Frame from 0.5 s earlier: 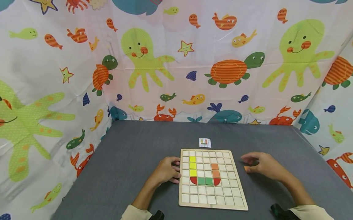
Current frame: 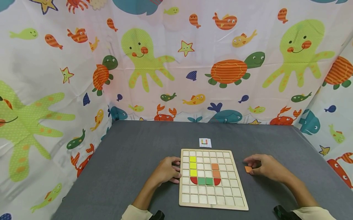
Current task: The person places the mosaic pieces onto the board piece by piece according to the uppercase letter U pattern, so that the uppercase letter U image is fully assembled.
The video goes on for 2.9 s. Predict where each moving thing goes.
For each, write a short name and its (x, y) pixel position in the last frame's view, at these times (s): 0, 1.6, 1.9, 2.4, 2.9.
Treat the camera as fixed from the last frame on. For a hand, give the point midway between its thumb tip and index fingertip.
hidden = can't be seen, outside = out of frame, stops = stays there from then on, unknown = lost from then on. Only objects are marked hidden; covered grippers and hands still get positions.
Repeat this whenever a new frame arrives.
orange square mosaic tile: (249, 169) (237, 162) (230, 160) (220, 157) (215, 158)
right hand: (246, 167) (237, 162) (230, 159) (220, 157) (215, 157)

